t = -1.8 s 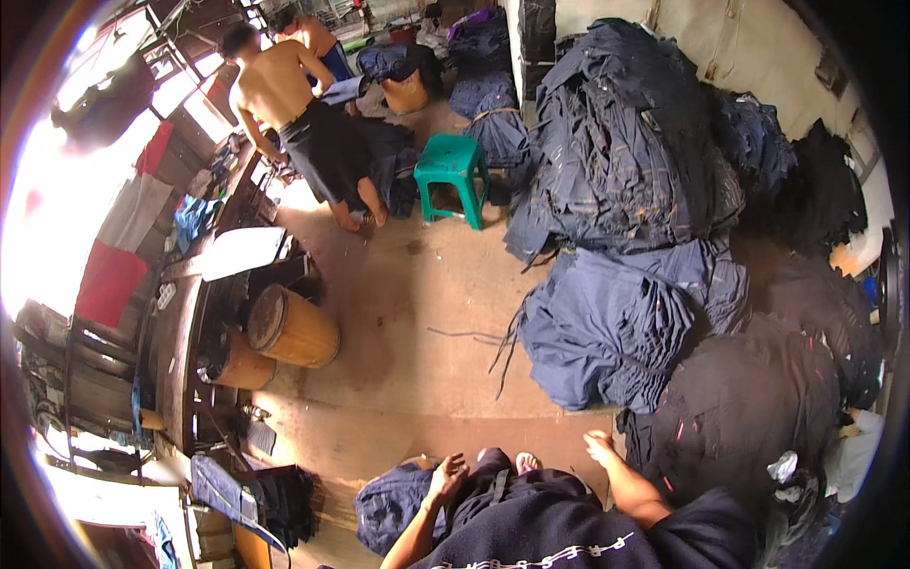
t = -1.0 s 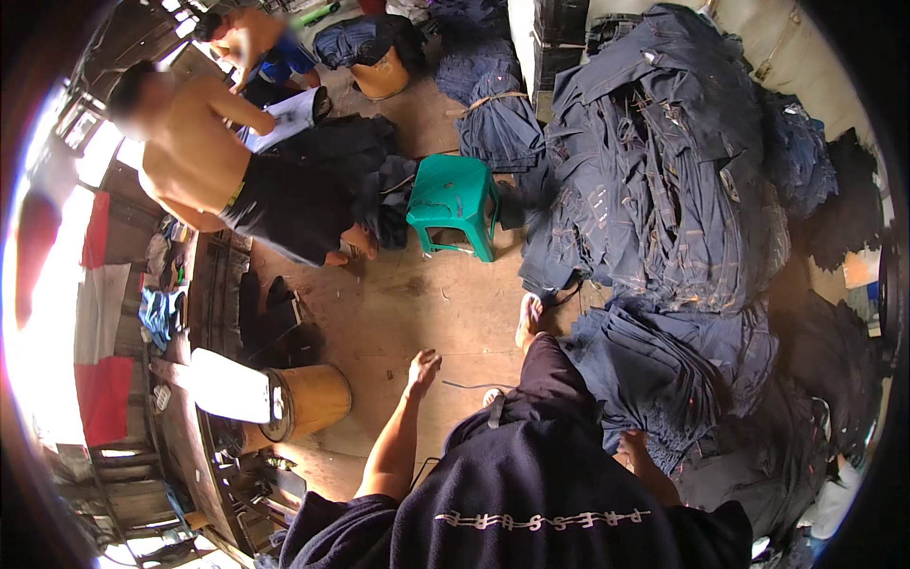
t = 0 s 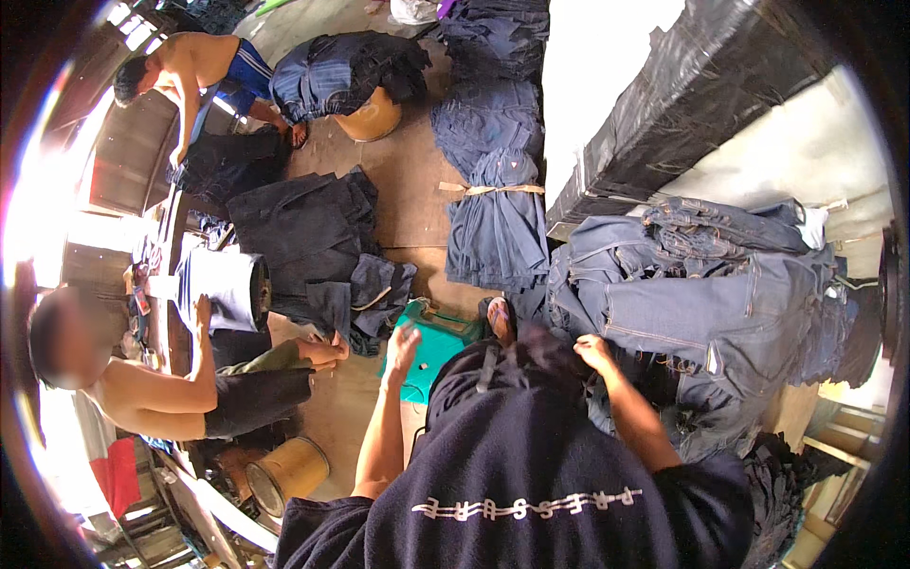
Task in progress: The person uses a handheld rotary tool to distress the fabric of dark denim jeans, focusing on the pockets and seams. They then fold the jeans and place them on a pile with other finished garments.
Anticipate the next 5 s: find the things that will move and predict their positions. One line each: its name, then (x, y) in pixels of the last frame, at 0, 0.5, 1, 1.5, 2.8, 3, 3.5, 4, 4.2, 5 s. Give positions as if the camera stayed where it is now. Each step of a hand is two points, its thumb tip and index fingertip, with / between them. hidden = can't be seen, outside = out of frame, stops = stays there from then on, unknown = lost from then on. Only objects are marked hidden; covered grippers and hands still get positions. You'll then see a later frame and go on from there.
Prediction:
stack of dark denim shorts with label: (486, 125) (486, 125) (486, 125) (486, 125) (498, 119) (502, 114) (536, 107) (505, 111) (507, 107) (543, 106)
left hand: (418, 335)/(412, 326) (404, 253)/(401, 254) (351, 183)/(351, 187) (397, 121)/(398, 123) (453, 128)/(451, 125) (468, 120)/(470, 121) (455, 135)/(445, 134) (466, 128)/(468, 123) (476, 118)/(479, 116) (472, 123)/(471, 118)
right hand: (576, 346)/(579, 342) (565, 277)/(567, 280) (468, 103)/(472, 104) (464, 146)/(472, 151) (460, 111)/(477, 102) (470, 107)/(482, 108) (522, 87)/(539, 88) (463, 103)/(493, 101) (473, 110)/(500, 104) (515, 92)/(540, 93)

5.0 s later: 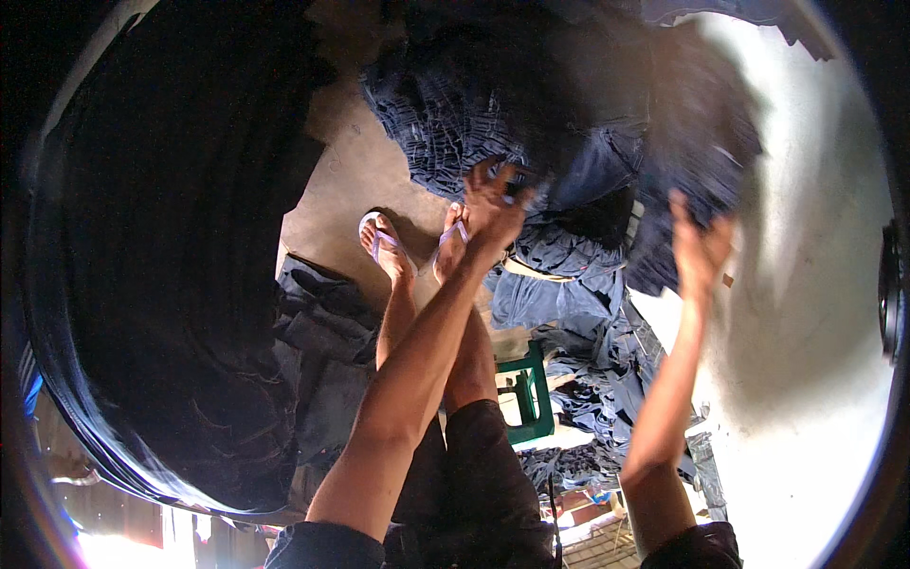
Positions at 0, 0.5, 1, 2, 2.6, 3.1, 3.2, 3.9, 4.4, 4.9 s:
stack of dark denim shorts with label: (682, 142) (606, 90) (609, 91) (686, 182) (671, 171) (645, 283) (683, 390) outside outside outside
left hand: (525, 191)/(514, 164) (545, 199)/(535, 170) (510, 177)/(496, 166) (546, 154)/(483, 143) (552, 175)/(514, 125) (615, 463)/(575, 402) (618, 548)/(624, 490) outside outside outside
right hand: (672, 190)/(714, 188) (580, 149)/(623, 122) (556, 143)/(632, 129) (702, 233)/(723, 216) (691, 236)/(726, 223) (605, 405)/(649, 342) (611, 485)/(659, 401) outside outside/(542, 567) outside

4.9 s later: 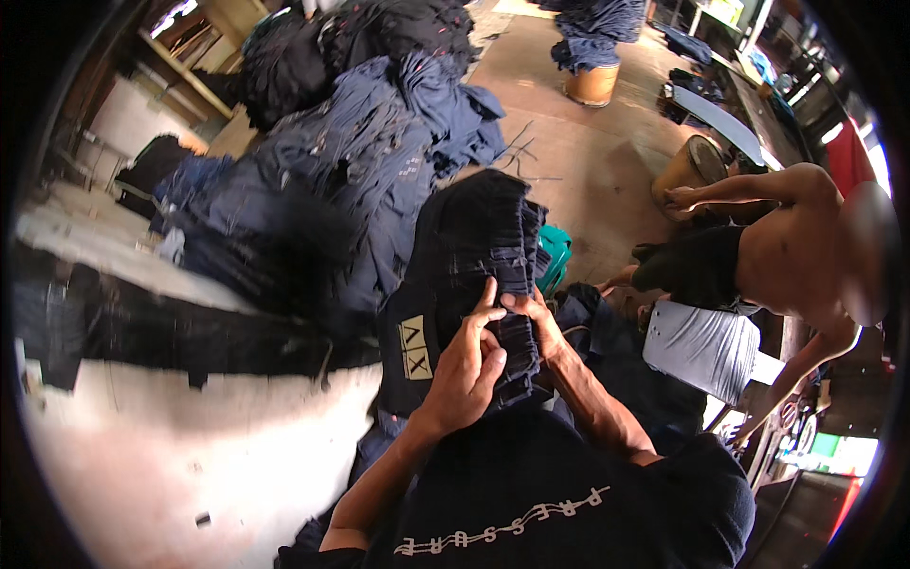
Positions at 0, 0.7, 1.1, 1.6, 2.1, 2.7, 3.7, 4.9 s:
stack of dark denim shorts with label: (462, 292) (490, 123) (516, 77) (546, 26) (558, 3) outside (591, 48) (591, 39)
left hand: (504, 347)/(512, 311) (381, 167)/(385, 157) (407, 146)/(411, 140) (429, 121)/(429, 124) (472, 26)/(475, 27) (484, 20)/(484, 21) outside (576, 9)/(580, 14)
right hand: (509, 299)/(501, 272) (514, 117)/(527, 120) (540, 67)/(535, 70) (562, 18)/(561, 23) outside/(571, 4) outside (612, 54)/(593, 58) (483, 15)/(480, 18)

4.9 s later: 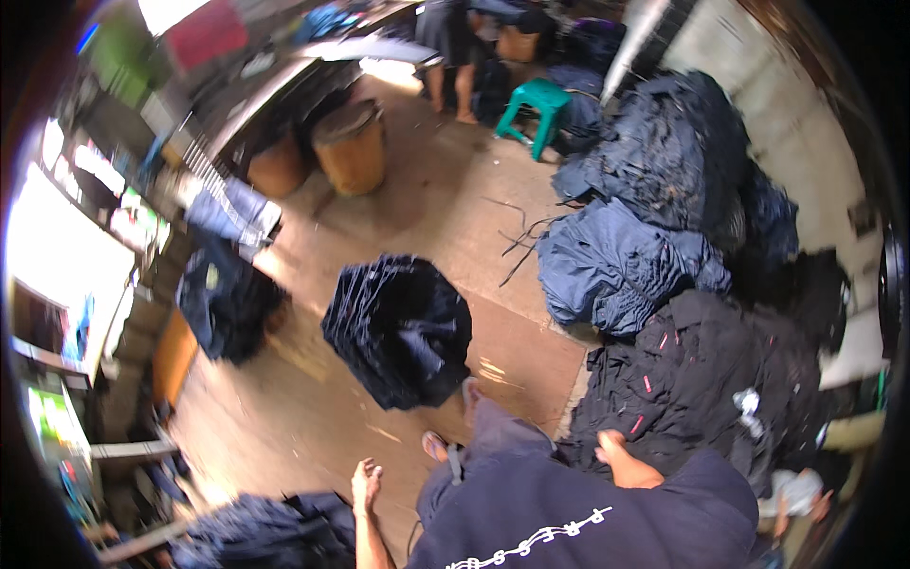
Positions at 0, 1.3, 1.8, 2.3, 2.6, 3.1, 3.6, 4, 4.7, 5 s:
left hand: (380, 469)/(372, 458) (497, 175)/(491, 179) (555, 99)/(547, 104) (543, 89)/(536, 94) (558, 49)/(555, 51) (543, 38)/(540, 41) (558, 44)/(556, 47) (565, 68)/(559, 72) stops
right hand: (597, 437)/(599, 437) (621, 250)/(622, 257) (628, 147)/(628, 151) (623, 76)/(622, 79) (613, 80)/(614, 85) (595, 79)/(596, 83) (578, 61)/(581, 66) (569, 70)/(579, 72) (579, 69)/(583, 69) (589, 72)/(592, 75)

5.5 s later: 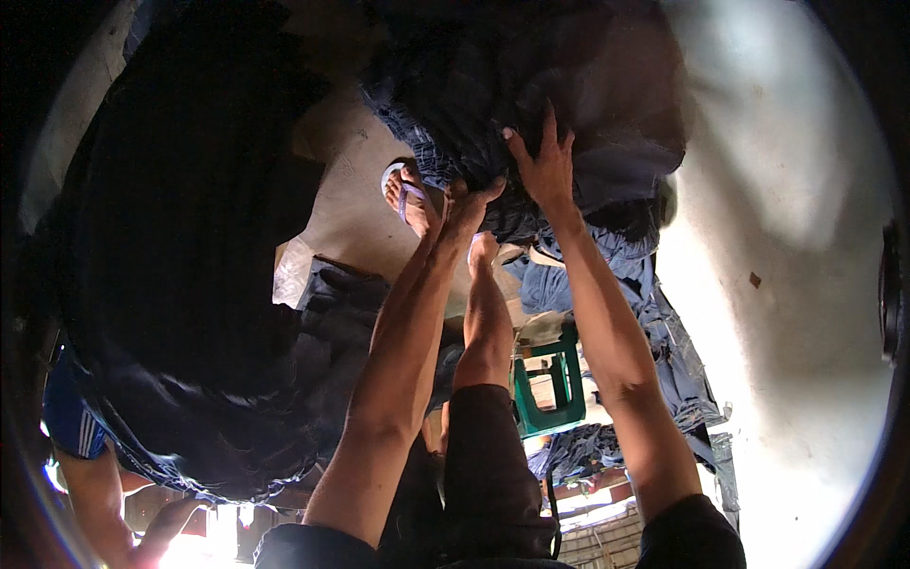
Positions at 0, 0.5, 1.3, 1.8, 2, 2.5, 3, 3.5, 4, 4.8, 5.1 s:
loose bundle of dark denim shorts: (555, 107) (568, 113) (557, 108) (575, 124) (598, 125) (569, 114) (603, 135) (583, 84) (676, 153) (588, 98) (685, 203)
left hand: (506, 178)/(470, 176) (500, 189)/(456, 182) (520, 183)/(498, 171) (488, 144)/(448, 125) (481, 157)/(449, 141) (523, 181)/(500, 145) (494, 183)/(480, 148) (547, 224)/(559, 170) (490, 107)/(446, 97) (552, 167)/(524, 153) (612, 331)/(588, 279)
right hand: (510, 135)/(559, 103) (610, 158)/(625, 126) (535, 186)/(555, 137) (615, 190)/(631, 166) (626, 187)/(654, 165) (532, 174)/(568, 136) (627, 182)/(641, 155) (544, 140)/(593, 121) (682, 235)/(720, 223) (619, 154)/(657, 137) (687, 315)/(706, 270)

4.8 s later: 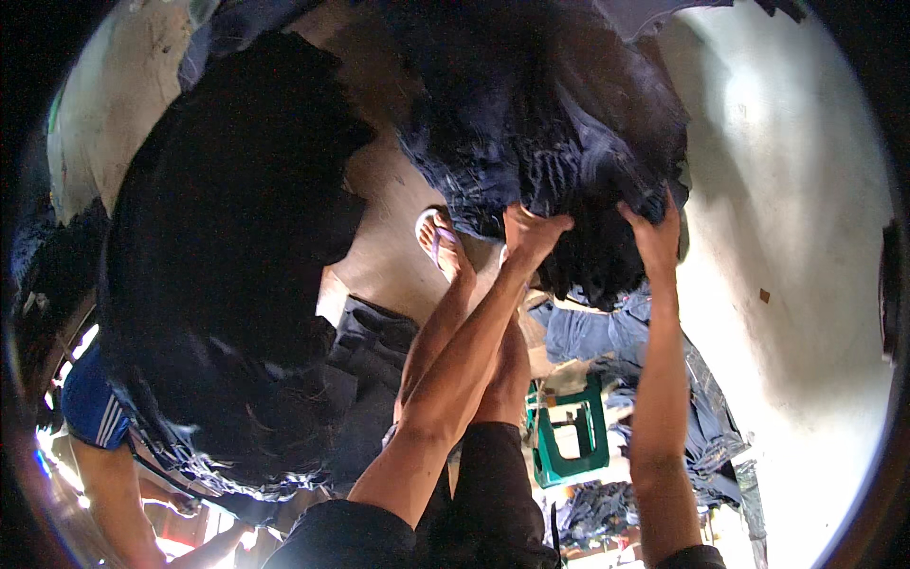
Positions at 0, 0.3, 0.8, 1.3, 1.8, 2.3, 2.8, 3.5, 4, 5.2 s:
loose bundle of dark denim shorts: (597, 156) (684, 244) outside outside outside outside outside (652, 557) (628, 557) (610, 551)
left hand: (567, 220)/(544, 209) (614, 350)/(593, 309) unknown
right hand: (624, 205)/(658, 185) (688, 340)/(707, 300) outside outside outside outside outside outside/(638, 555) (623, 565)/(619, 557) (613, 554)/(606, 550)

